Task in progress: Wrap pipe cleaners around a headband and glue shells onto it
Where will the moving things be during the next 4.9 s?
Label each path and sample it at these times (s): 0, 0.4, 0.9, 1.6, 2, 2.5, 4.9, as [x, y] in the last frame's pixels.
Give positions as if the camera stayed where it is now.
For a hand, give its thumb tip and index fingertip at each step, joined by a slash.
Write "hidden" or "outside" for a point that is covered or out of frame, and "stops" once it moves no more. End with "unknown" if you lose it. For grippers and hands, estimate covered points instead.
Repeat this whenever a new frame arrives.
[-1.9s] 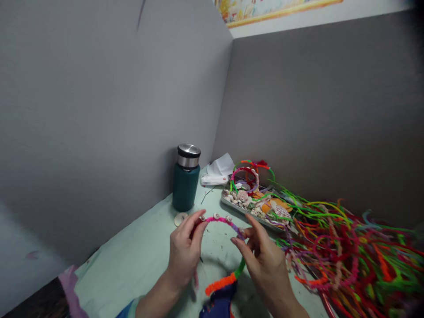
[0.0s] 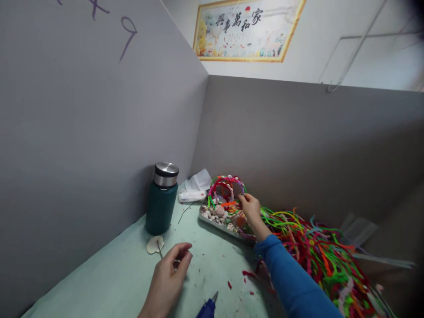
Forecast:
blue hot glue gun: [207, 309] [207, 309] [207, 309] [207, 309] outside hidden hidden
left hand: [193, 252]/[192, 248] [194, 255]/[195, 253] [197, 257]/[197, 256] [197, 258]/[190, 276] [149, 284]/[152, 291] outside unknown
right hand: [239, 194]/[237, 197] [235, 197]/[235, 200] [238, 199]/[238, 197] [250, 235]/[249, 243] outside outside outside

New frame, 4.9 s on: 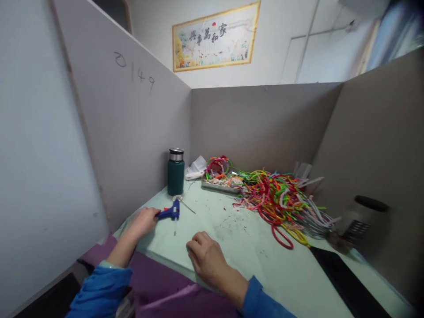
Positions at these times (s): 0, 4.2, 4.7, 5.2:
thin bare gray headband: hidden [303, 191] [304, 178] [229, 207]
right hand: [191, 251]/[189, 254] [298, 185]/[305, 193] [310, 171]/[313, 177] [233, 215]/[236, 219]

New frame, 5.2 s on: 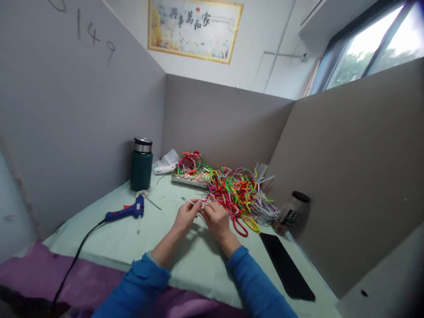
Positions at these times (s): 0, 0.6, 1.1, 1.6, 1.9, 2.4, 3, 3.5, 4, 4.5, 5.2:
thin bare gray headband: [197, 203] [182, 198] [184, 198] [191, 199] [185, 199] [204, 210] [201, 218] stops
dark red pipe cleaner: hidden [212, 201] [204, 216] [209, 219] [200, 219] [212, 234] [211, 234] [211, 235] [212, 235] stops
left hand: [203, 200]/[203, 202] [200, 205]/[202, 212] [201, 204]/[200, 214] [203, 209]/[202, 217] [201, 205]/[202, 211] [207, 212]/[206, 212] [204, 211]/[207, 210] stops
right hand: [201, 210]/[203, 214] [226, 210]/[223, 210] [202, 216]/[201, 219] [208, 212]/[206, 212] [202, 223]/[199, 226] [218, 205]/[213, 206] [203, 215]/[202, 221] stops

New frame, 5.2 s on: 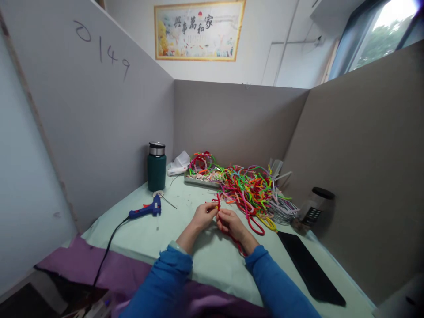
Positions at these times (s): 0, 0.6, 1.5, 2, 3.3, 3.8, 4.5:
thin bare gray headband: [215, 216] [220, 227] [216, 225] [205, 226] [215, 199] [212, 198] [214, 204]
left hand: [217, 210]/[220, 207] [220, 212]/[219, 217] [218, 211]/[221, 217] [217, 190]/[214, 186] [211, 203]/[216, 202] [217, 205]/[220, 203] [216, 204]/[221, 201]
right hand: [218, 212]/[217, 219] [222, 206]/[224, 214] [237, 200]/[238, 209] [234, 201]/[236, 209] [228, 205]/[224, 208] [224, 207]/[221, 211] [224, 206]/[220, 210]

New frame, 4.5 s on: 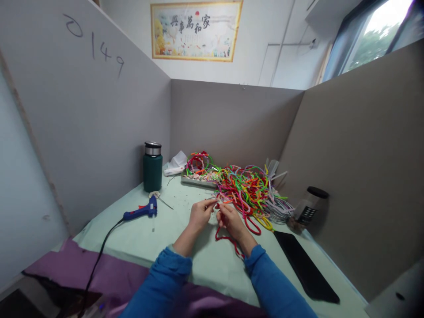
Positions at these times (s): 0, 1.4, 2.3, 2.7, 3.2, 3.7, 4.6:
thin bare gray headband: [211, 204] [192, 209] [190, 211] [190, 211] [191, 211] [191, 209] [194, 205]
dark red pipe cleaner: [221, 238] [211, 248] [215, 230] [215, 189] [215, 184] [220, 188] [203, 188]
left hand: [213, 205]/[218, 201] [213, 207]/[219, 204] [213, 208]/[218, 205] [214, 208]/[218, 207] [214, 207]/[218, 205] [215, 208]/[218, 205] [214, 204]/[212, 209]

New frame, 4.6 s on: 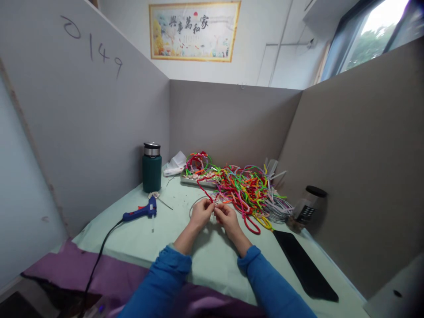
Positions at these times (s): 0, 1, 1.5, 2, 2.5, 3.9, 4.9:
thin bare gray headband: [193, 205] [194, 207] [193, 209] [193, 209] [192, 209] [192, 212] [212, 217]
dark red pipe cleaner: [202, 188] [204, 190] [202, 187] [205, 192] [212, 195] [215, 196] [215, 206]
left hand: [213, 204]/[211, 209] [214, 204]/[214, 203] [216, 208]/[221, 204] [215, 208]/[219, 207] [214, 208]/[218, 207] [215, 205]/[217, 204] [211, 201]/[213, 203]
right hand: [214, 208]/[215, 208] [217, 207]/[219, 209] [219, 207]/[220, 208] [218, 207]/[219, 208] [218, 208]/[217, 201] [218, 207]/[217, 208] [223, 201]/[218, 211]

